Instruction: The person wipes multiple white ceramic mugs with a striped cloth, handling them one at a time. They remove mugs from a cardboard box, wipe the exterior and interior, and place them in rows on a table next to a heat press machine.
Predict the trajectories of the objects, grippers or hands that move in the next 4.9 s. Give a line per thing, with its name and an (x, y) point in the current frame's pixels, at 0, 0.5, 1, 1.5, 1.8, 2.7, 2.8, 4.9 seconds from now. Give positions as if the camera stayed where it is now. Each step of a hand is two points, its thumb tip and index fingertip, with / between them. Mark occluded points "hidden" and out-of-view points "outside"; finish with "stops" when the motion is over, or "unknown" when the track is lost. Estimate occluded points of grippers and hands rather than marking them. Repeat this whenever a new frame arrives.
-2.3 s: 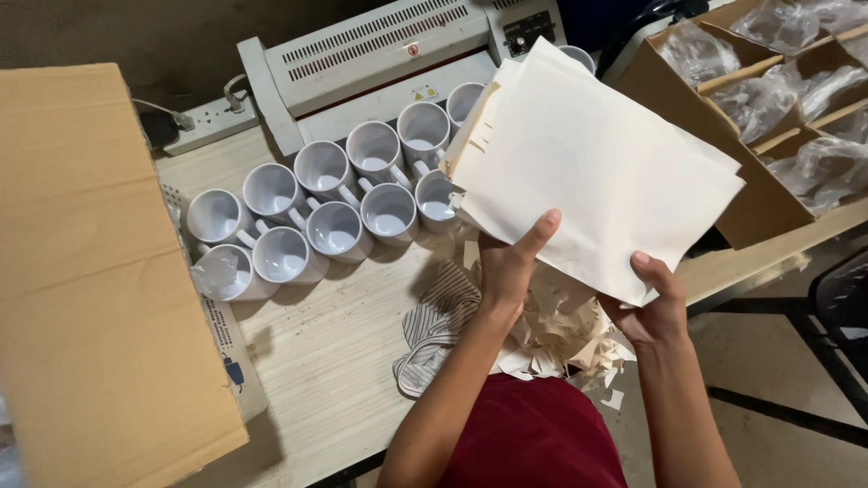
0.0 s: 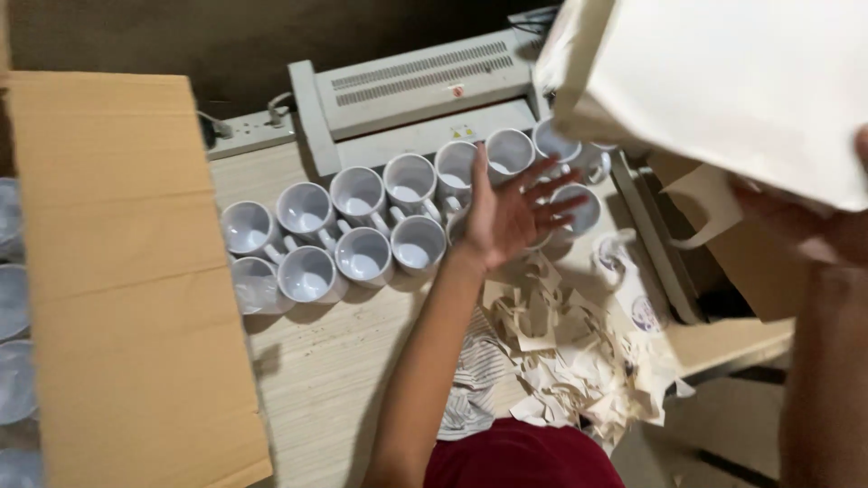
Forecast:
stack of white paper sheets: (719, 88) (417, 43) (382, 53) (381, 56) (381, 58) (382, 69) (380, 69) outside
left hand: (480, 147)/(563, 159) (365, 80)/(363, 81) (348, 82)/(338, 103) (306, 72)/(285, 105) (337, 81)/(332, 86) (339, 91)/(328, 91) (338, 91)/(328, 93) (437, 248)/(448, 235)
right hand: (840, 163)/(826, 143) (491, 71)/(492, 78) (441, 69)/(457, 72) (445, 54)/(477, 52) (444, 65)/(470, 73) (438, 78)/(448, 95) (436, 77)/(451, 94) outside

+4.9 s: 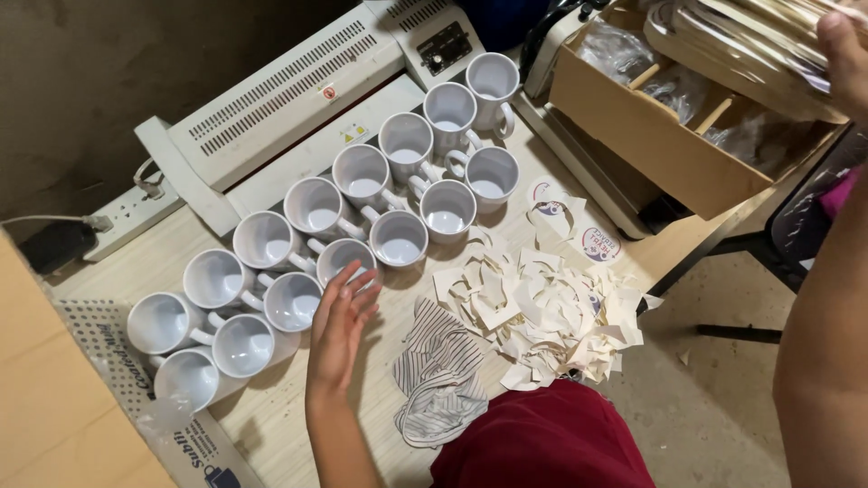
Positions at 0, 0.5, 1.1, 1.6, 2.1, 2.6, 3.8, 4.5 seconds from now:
stack of white paper sheets: (753, 54) (739, 46) (742, 47) (713, 74) stops
striped cloth: (439, 373) (439, 373) (439, 373) (439, 373) (439, 373) (437, 369) (433, 371) (388, 408)
paper cutouts with round printed logos: (572, 226) (572, 226) (572, 226) (572, 226) (534, 209) (546, 209) hidden hidden
left hand: (345, 289)/(357, 264) (306, 393)/(319, 363) (324, 435)/(334, 407) (362, 430)/(362, 413) (434, 407)/(402, 381) (426, 413)/(399, 387) (417, 408)/(397, 388) (363, 449)/(342, 429)
right hand: (832, 17)/(812, 32) (796, 40)/(811, 18) (758, 5)/(750, 25) (599, 221)/(601, 206) (539, 241)/(546, 193) (555, 229)/(563, 176) (721, 44)/(749, 28) (522, 218)/(520, 195)

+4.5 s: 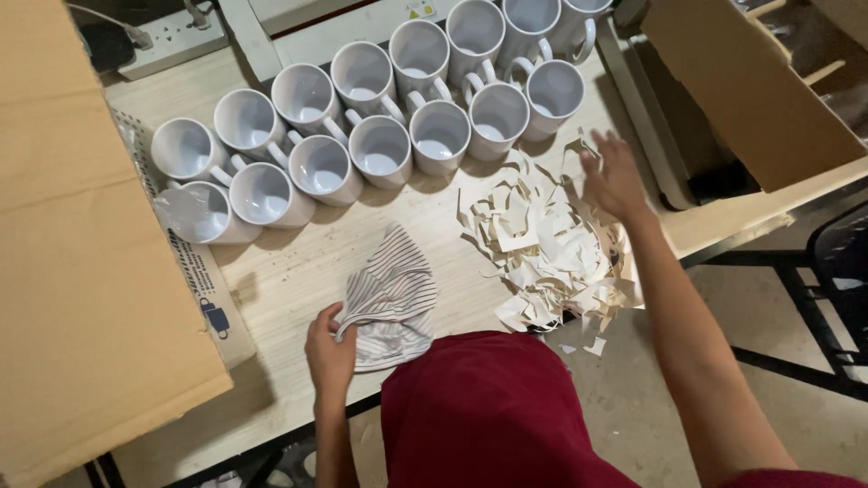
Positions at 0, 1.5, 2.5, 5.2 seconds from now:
pile of paper scraps: (545, 244) (600, 218) (581, 246) (581, 246)
left hand: (355, 328)/(342, 304) (575, 269)/(555, 195) (325, 402)/(298, 355) (22, 160)/(34, 169)
right hand: (581, 158)/(586, 138) (615, 276)/(665, 196) (505, 207)/(510, 168) (403, 320)/(395, 301)

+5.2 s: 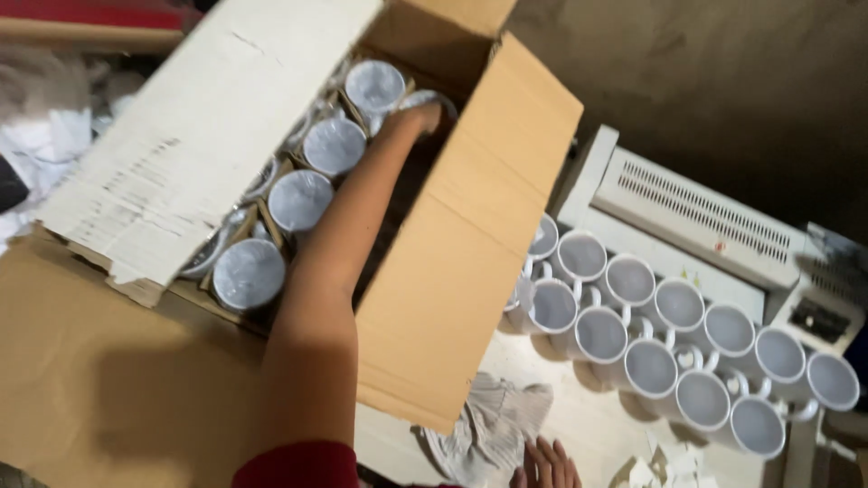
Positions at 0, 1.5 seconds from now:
striped cloth: (488, 427) (575, 465)
white mug in plastic wrap: (429, 110) (524, 256)
left hand: (458, 160)/(446, 163) (520, 279)/(523, 236)
right hand: (523, 465)/(533, 445) outside

